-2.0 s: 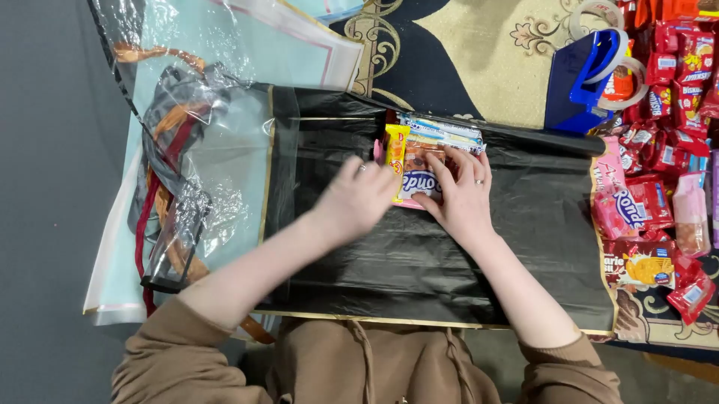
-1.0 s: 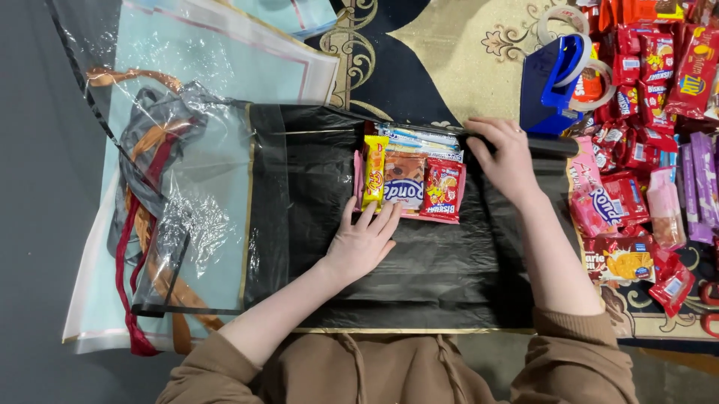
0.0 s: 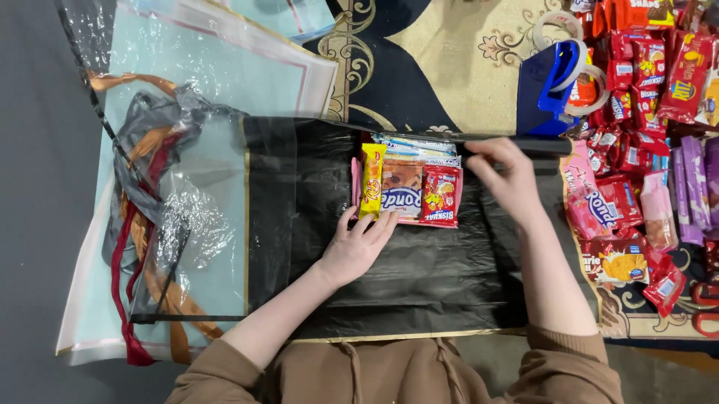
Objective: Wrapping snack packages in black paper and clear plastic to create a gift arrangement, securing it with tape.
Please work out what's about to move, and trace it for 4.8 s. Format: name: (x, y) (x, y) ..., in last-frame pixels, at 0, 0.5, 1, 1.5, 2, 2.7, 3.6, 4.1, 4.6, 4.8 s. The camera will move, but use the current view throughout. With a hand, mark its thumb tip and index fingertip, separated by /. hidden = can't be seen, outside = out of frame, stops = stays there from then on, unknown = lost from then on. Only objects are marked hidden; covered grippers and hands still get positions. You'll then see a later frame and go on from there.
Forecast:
piece of clear tape: hidden hidden hidden hidden hidden (558, 128) (445, 206) (405, 224) (398, 221) (398, 220)
right hand: (471, 159)/(466, 145) (455, 174)/(447, 165) (562, 110)/(564, 116) (572, 124)/(576, 132) (557, 132)/(559, 135) (558, 129)/(558, 131) (453, 207)/(452, 202) (407, 234)/(417, 220) (402, 224)/(407, 223) (400, 225)/(405, 224)

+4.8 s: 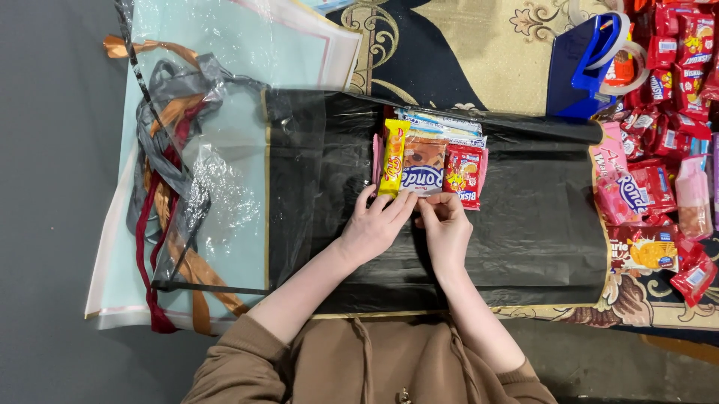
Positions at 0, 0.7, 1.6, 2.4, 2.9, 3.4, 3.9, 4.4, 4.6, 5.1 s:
clear plastic sheet with black border: (217, 141) (217, 141) (217, 141) (221, 147) (179, 162) stops
left hand: (403, 209)/(414, 195) (402, 210)/(419, 194) (402, 209)/(418, 194) (357, 183)/(361, 164) (326, 173)/(313, 146) (390, 289)/(378, 273) (298, 295)/(322, 276) (257, 270)/(270, 270) (259, 266)/(269, 262) (268, 221)/(267, 233)
right hand: (423, 202)/(428, 201) (422, 200)/(425, 199) (421, 217)/(415, 210) (459, 203)/(458, 187) (424, 246)/(426, 207) (428, 301)/(422, 287) (524, 289)/(492, 265) (494, 307)/(466, 290) (507, 299)/(492, 285) (504, 237)/(520, 234)

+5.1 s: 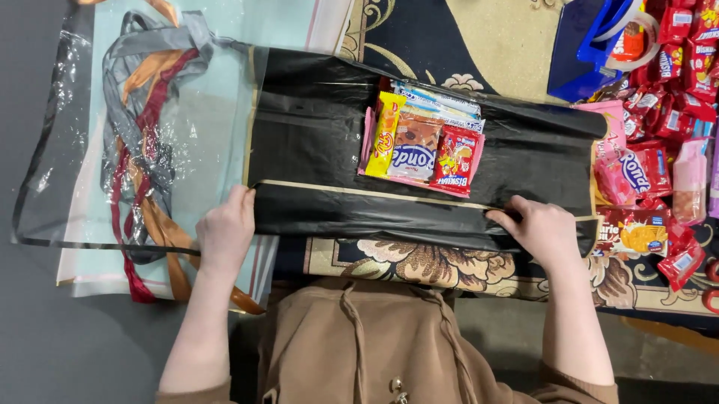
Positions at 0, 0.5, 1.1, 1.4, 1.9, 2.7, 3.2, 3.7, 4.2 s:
left hand: (249, 191)/(248, 203) (350, 213)/(356, 200) (365, 224)/(366, 187) (364, 224)/(364, 186) (360, 231)/(355, 186) (321, 197)/(313, 199) (312, 204)/(306, 205) (318, 185)/(304, 175) (327, 189)/(326, 185)
right hand: (494, 216)/(510, 214) (496, 206)/(525, 207) (514, 215)/(515, 213) (507, 228)/(512, 191) (469, 244)/(472, 223) (487, 231)/(501, 223) (551, 238)/(543, 225) (564, 217)/(569, 206) (461, 215)/(461, 203)

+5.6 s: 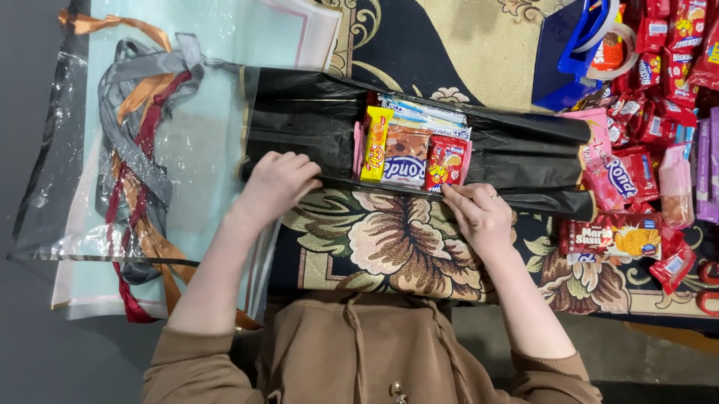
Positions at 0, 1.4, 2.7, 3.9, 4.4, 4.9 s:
black wrapping paper with gold trim: (413, 180) (404, 173) (400, 171) (399, 167) stops
bundle of snack packets: (413, 146) (409, 161) (402, 159) stops
left hand: (318, 182)/(316, 174) (422, 155)/(429, 141) (428, 203)/(426, 195) (426, 210)/(419, 196) (373, 217)/(365, 200) (358, 208)/(349, 194)
right hand: (447, 196)/(444, 191) (443, 207)/(439, 201) (490, 216)/(497, 214) (440, 209)/(445, 201) (433, 205)/(430, 199) (436, 205)/(431, 198)

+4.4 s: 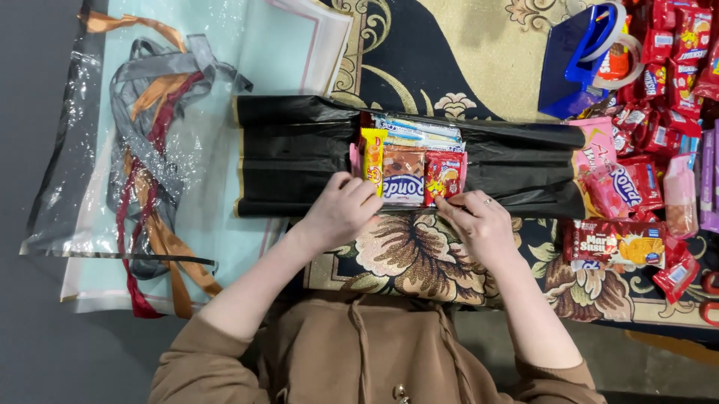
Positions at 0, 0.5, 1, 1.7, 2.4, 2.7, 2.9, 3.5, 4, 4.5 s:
piece of clear tape: hidden hidden hidden hidden hidden hidden hidden (589, 98) (579, 120) (442, 206)
left hand: (379, 220)/(372, 204) (364, 211)/(357, 198) (433, 208)/(429, 202) (433, 206)/(439, 197) (433, 208)/(437, 201) (433, 208)/(437, 200) (432, 208)/(438, 198) (432, 208)/(438, 199) (431, 208)/(437, 197) (430, 206)/(431, 200)
right hand: (439, 210)/(437, 204) (442, 210)/(437, 203) (442, 210)/(438, 204) (514, 218)/(519, 214) (594, 77)/(591, 86) (608, 76)/(608, 88) (596, 99)/(594, 107) (588, 101)/(585, 106) (590, 120)/(590, 122) (452, 213)/(453, 207)

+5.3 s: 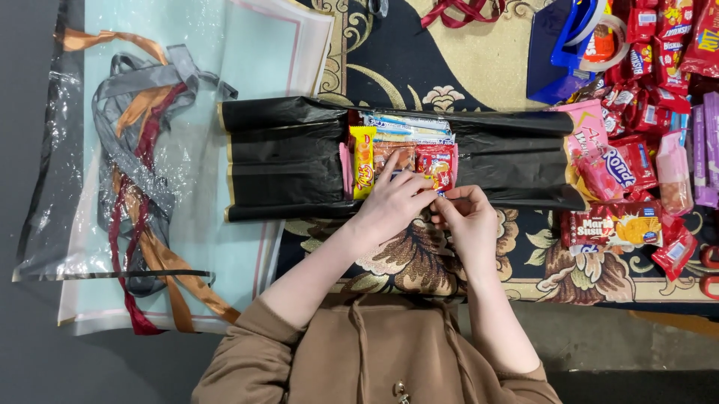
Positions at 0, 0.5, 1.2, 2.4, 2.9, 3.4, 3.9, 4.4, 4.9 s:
piece of clear tape: hidden hidden hidden (588, 91) (417, 206) (396, 198) (396, 195) (397, 197) (388, 198)
left hand: (427, 197)/(434, 196) (430, 198)/(434, 195) (428, 203)/(436, 198) (409, 198)/(418, 191) (392, 205)/(392, 197) (389, 200)/(392, 197) (388, 199)/(394, 191) (386, 200)/(395, 191) (354, 197)/(357, 193)
right hand: (439, 198)/(447, 194) (442, 200)/(443, 196) (583, 64)/(585, 72) (597, 97)/(597, 97) (429, 216)/(428, 210) (403, 203)/(406, 198) (404, 199)/(404, 197) (401, 209)/(409, 199) (406, 205)/(405, 196)

